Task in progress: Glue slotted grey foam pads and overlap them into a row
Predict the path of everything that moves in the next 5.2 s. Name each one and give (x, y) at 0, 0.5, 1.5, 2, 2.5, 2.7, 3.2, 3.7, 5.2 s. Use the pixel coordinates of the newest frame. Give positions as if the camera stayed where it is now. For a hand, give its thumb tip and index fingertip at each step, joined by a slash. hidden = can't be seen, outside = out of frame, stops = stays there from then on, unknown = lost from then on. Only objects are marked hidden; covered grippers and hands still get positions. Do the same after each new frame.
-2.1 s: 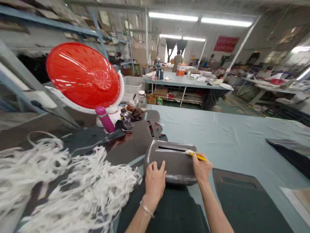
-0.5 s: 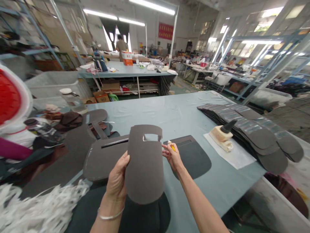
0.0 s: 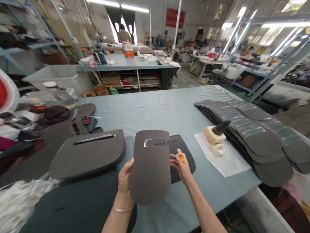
yellow-handled glue brush: (181, 156) (188, 155) (198, 154) (197, 154) (197, 153) (197, 154) (197, 153) (196, 152) (179, 118)
slotted grey foam pad: (151, 167) (166, 163) (172, 164) (171, 164) (171, 164) (172, 164) (172, 164) (171, 164) (161, 138)
slotted grey foam pad: (175, 140) (175, 140) (175, 140) (175, 140) (175, 140) (175, 140) (175, 140) (175, 140) (156, 123)
left hand: (135, 161)/(139, 156) (142, 164)/(147, 160) (150, 167)/(148, 166) (150, 167)/(147, 167) (151, 167)/(149, 166) (151, 168)/(149, 166) (151, 168)/(149, 166) (152, 167)/(150, 167) (144, 134)/(140, 130)

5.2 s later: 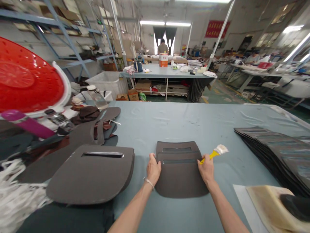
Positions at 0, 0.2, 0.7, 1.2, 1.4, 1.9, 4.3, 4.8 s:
yellow-handled glue brush: (214, 153) (213, 149) (199, 187) outside outside (208, 196) hidden (14, 191)
slotted grey foam pad: (181, 175) (181, 169) (181, 159) stops
dark green fabric liner: (68, 220) (68, 220) (68, 220) outside outside (169, 211) (184, 184) (184, 184)
left hand: (159, 162)/(156, 156) (160, 157)/(156, 151) outside outside outside (141, 210)/(141, 201) outside (47, 213)/(54, 200)
right hand: (200, 161)/(202, 158) (199, 156)/(202, 154) (183, 196)/(188, 191) outside outside (197, 205)/(196, 203) unknown

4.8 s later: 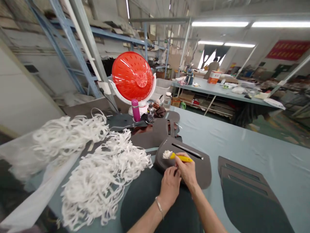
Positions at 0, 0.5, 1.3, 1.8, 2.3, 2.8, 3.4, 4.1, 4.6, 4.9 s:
yellow-handled glue brush: (177, 157) (184, 141) (171, 174) (209, 178) (210, 163) (220, 170) (215, 175) (287, 220) outside outside
slotted grey foam pad: (186, 162) (186, 162) (186, 162) (186, 162) (186, 162) (183, 161) (200, 162) (259, 220) (270, 229) (266, 223)
left hand: (179, 178)/(181, 171) (176, 176)/(180, 170) (167, 153)/(169, 152) (173, 161)/(175, 156) (174, 164)/(177, 160) (177, 161)/(180, 161) (204, 161)/(202, 164) (243, 197)/(238, 189) (244, 208)/(233, 204) (236, 202)/(230, 199)
right hand: (178, 157)/(177, 157) (185, 139)/(185, 141) (172, 172)/(171, 172) (209, 175)/(208, 176) (206, 159)/(206, 160) (213, 166)/(213, 165) (211, 171)/(208, 172) unknown

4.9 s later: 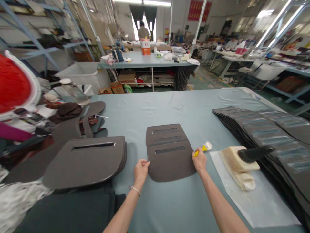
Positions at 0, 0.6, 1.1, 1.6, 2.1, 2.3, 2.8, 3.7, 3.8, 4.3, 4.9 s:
yellow-handled glue brush: (202, 150) (201, 149) (201, 149) (201, 149) (200, 148) (200, 146) (180, 166) (178, 170) (189, 163) (202, 156) (150, 159)
slotted grey foam pad: (171, 161) (172, 160) (171, 161) (170, 160) (172, 160) (172, 159) (170, 151) stops
dark green fabric liner: (63, 212) (63, 212) (63, 212) (63, 212) (63, 212) (63, 212) outside (151, 191) (164, 181) (173, 174) (151, 181)
left hand: (149, 162)/(147, 162) (148, 161)/(146, 162) (148, 161)/(146, 162) (148, 162)/(146, 162) (148, 162)/(147, 162) (147, 162)/(146, 161) outside (127, 196)/(126, 191) (140, 186)/(138, 180) (153, 177)/(148, 168) (85, 189)/(82, 180)
right hand: (194, 152)/(196, 151) (193, 152)/(195, 151) (193, 152)/(195, 151) (193, 152)/(194, 151) (192, 152)/(194, 151) (192, 152)/(194, 150) (169, 175)/(171, 173) (169, 176)/(171, 176) (181, 168)/(183, 168) (195, 161)/(195, 160) (143, 160)/(150, 152)

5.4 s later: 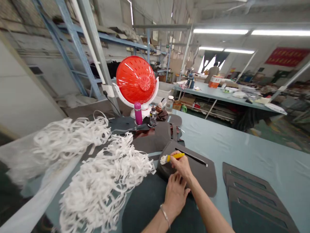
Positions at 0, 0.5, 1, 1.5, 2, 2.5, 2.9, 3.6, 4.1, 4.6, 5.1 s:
yellow-handled glue brush: (172, 157) (205, 154) (238, 212) (181, 189) (184, 157) (188, 153) (231, 183) (224, 196) outside outside outside
slotted grey foam pad: (190, 167) (190, 167) (190, 167) (190, 167) (190, 167) (190, 167) (186, 166) (203, 172) (228, 227) outside outside
left hand: (189, 189)/(188, 177) (186, 186)/(187, 175) (188, 188)/(189, 178) (169, 158)/(171, 159) (181, 174)/(183, 166) (181, 174)/(183, 167) (183, 172)/(185, 169) (215, 176)/(214, 173) (253, 226)/(257, 219) outside outside/(244, 227)
right hand: (173, 154)/(173, 154) (204, 152)/(203, 155) (241, 205)/(239, 210) (181, 191)/(181, 188) (185, 158)/(184, 156) (191, 155)/(190, 153) (226, 180)/(226, 178) (220, 189)/(216, 188) outside outside outside

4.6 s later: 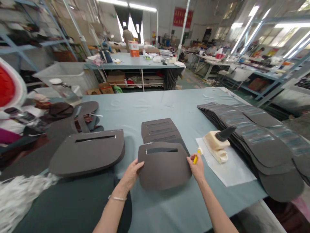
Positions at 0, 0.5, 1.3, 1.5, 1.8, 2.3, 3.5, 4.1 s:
yellow-handled glue brush: (197, 156) (196, 147) (195, 148) (195, 148) (195, 148) (195, 148) (137, 175) (191, 154)
slotted grey foam pad: (164, 166) (169, 157) (169, 157) (168, 157) (169, 157) (169, 157) (167, 153) (167, 153)
dark green fabric liner: (73, 206) (73, 206) (73, 206) (73, 206) (73, 206) (73, 206) (109, 210) (166, 174)
left hand: (144, 162)/(146, 159) (151, 157)/(147, 157) (146, 160)/(145, 159) (146, 160)/(145, 158) (147, 160)/(145, 159) (146, 161)/(145, 158) (86, 211)/(78, 208) (145, 176)/(142, 170)
right hand: (188, 157)/(192, 157) (189, 150)/(191, 149) (188, 149)/(191, 148) (188, 149)/(191, 149) (189, 149)/(191, 149) (188, 149)/(191, 149) (127, 189)/(131, 186) (184, 160)/(184, 159)

